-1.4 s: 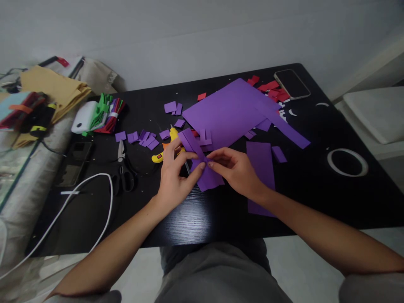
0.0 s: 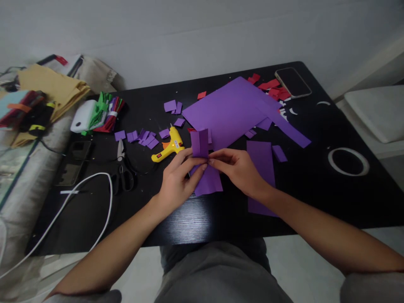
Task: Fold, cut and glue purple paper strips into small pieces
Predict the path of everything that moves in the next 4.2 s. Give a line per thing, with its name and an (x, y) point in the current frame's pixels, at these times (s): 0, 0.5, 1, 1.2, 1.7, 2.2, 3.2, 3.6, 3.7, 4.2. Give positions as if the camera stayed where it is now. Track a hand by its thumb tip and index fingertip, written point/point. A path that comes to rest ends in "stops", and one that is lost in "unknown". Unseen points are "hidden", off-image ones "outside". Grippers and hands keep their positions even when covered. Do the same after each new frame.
folded purple paper strip: (205, 164) (206, 165) (207, 164) (207, 166) (206, 170) (203, 169) (203, 171) (204, 173) stops
left hand: (204, 166)/(208, 163) (204, 167)/(209, 165) (201, 167)/(207, 165) (199, 165)/(196, 161) (201, 163)/(201, 160) stops

